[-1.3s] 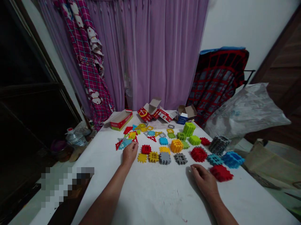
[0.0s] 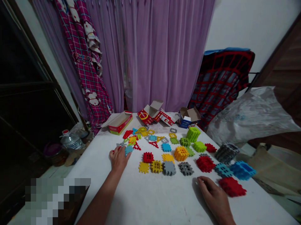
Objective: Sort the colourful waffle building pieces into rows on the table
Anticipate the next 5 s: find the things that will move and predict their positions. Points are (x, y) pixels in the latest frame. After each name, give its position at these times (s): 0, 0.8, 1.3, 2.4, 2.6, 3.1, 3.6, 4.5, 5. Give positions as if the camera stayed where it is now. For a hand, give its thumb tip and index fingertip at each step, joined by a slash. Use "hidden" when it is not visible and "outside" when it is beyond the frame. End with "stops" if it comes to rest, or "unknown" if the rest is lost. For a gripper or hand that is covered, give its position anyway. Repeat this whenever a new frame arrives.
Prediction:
light blue solid square tile: (128, 150) (144, 144) (149, 147) (150, 149) (150, 149) (150, 149) (150, 149) hidden hidden
light blue solid square tile: (152, 138) (152, 138) (152, 138) (154, 138) (152, 137) (149, 139) (150, 144) (154, 145) (155, 146)
left hand: (128, 152)/(125, 147) (144, 148)/(143, 144) (148, 150)/(149, 144) (153, 141)/(152, 140) (153, 137)/(152, 137) (150, 140)/(148, 137) (148, 148)/(151, 141) (151, 150)/(154, 145) (153, 151)/(156, 145)

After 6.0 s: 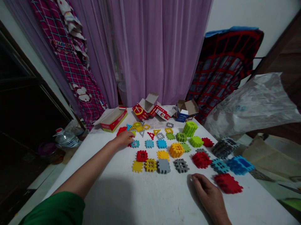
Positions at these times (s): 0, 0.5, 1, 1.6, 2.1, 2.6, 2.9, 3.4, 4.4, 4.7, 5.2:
light blue window tile: (135, 144) (136, 140) (137, 140) (140, 137) (177, 166) (192, 173) (198, 177) (202, 185) (189, 186) (187, 183) (198, 184)
stack of red solid square tiles: (228, 183) (228, 183) (228, 183) (228, 183) (228, 183) (228, 183) (228, 183) (228, 183) (221, 180) (202, 173) (205, 175)
left hand: (134, 141)/(136, 138) (135, 141)/(135, 142) (137, 144)/(136, 138) (139, 143)/(139, 134) (170, 172)/(175, 156) (182, 177)/(189, 160) (187, 180)/(196, 163) (197, 191)/(197, 175) (185, 193)/(185, 177) (183, 190)/(182, 173) (194, 191)/(191, 171)
right hand: (193, 178)/(192, 178) (193, 178)/(192, 178) (192, 179)/(192, 179) (193, 177)/(191, 178) (197, 177)/(194, 170) (198, 184)/(197, 172) (204, 187)/(203, 178) (227, 190)/(226, 182) (218, 184)/(232, 175) (201, 180)/(211, 168) (210, 190)/(204, 186)

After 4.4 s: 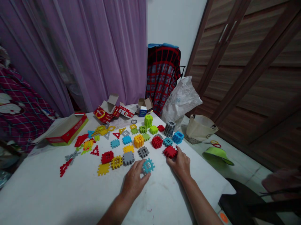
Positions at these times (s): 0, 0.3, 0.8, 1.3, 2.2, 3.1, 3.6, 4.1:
light blue window tile: (148, 166) (147, 164) (153, 161) (162, 169) (169, 142) stops
stack of red solid square tiles: (170, 153) (159, 153) stops
left hand: (147, 173)/(146, 160) (145, 172)/(144, 158) (153, 168)/(149, 154) (162, 168)/(158, 170) (146, 161)/(146, 162) (151, 166)/(150, 158) unknown
right hand: (169, 156)/(175, 146) (159, 158)/(164, 147) (160, 162)/(159, 161) (166, 164)/(164, 163) (171, 147)/(175, 144) (170, 147)/(168, 146) (165, 152)/(160, 148) (168, 153)/(162, 149)

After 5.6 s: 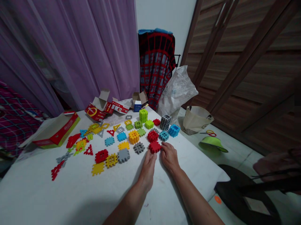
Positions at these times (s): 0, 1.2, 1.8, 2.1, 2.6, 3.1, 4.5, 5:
green solid square tile: (129, 127) (129, 127) (129, 127) (129, 127) (128, 129) (138, 125) (136, 152) (145, 145)
yellow tile with round hole: (128, 122) (128, 122) (128, 122) (128, 122) (127, 124) (132, 131) (98, 146) (98, 146)
left hand: (155, 153)/(152, 146) (77, 160)/(79, 156) (78, 159)/(82, 156) (79, 159)/(82, 156) (79, 159)/(82, 157) (84, 155)/(85, 153) (134, 155)/(134, 161) (142, 157)/(142, 157)
right hand: (164, 150)/(158, 147) (165, 150)/(166, 146) (133, 126)/(130, 127) (132, 129)/(129, 129) (130, 130)/(129, 130) (139, 121)/(137, 120) (138, 146)/(137, 145) (148, 151)/(142, 139)

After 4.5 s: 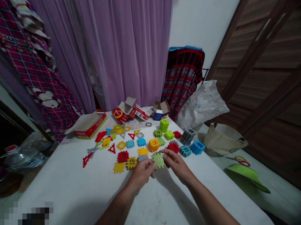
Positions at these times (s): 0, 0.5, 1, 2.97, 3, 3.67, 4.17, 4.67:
green solid square tile: (159, 160) (167, 156) (162, 139) (162, 140) stops
left hand: (158, 163)/(156, 169) (165, 167)/(163, 167) (147, 185)/(148, 184) (157, 131)/(152, 131) (157, 131)/(152, 131) (160, 136)/(151, 136) (160, 139)/(152, 139) (161, 139)/(155, 139)
right hand: (162, 155)/(159, 153) (170, 162)/(163, 148) (164, 144)/(159, 135) (199, 163)/(195, 161) stops

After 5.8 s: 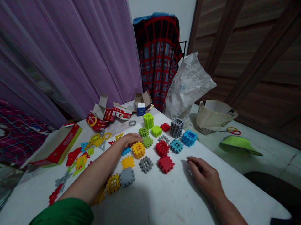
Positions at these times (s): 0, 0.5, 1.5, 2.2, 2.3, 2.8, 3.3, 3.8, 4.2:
yellow open frame tile: hidden hidden (94, 142) (94, 142) (94, 142) (100, 142) (97, 151) (98, 165) (114, 171)
left hand: (146, 141)/(141, 140) (146, 142)/(141, 141) (72, 189)/(77, 189) (91, 169)/(87, 163) (91, 162)/(89, 156) (100, 144)/(100, 140) (94, 154)/(96, 150) (97, 174)/(93, 160) (112, 182)/(110, 165)
right hand: (190, 162)/(186, 160) (190, 163)/(186, 160) (152, 189)/(152, 182) (145, 184)/(147, 179) (144, 185)/(147, 180) unknown

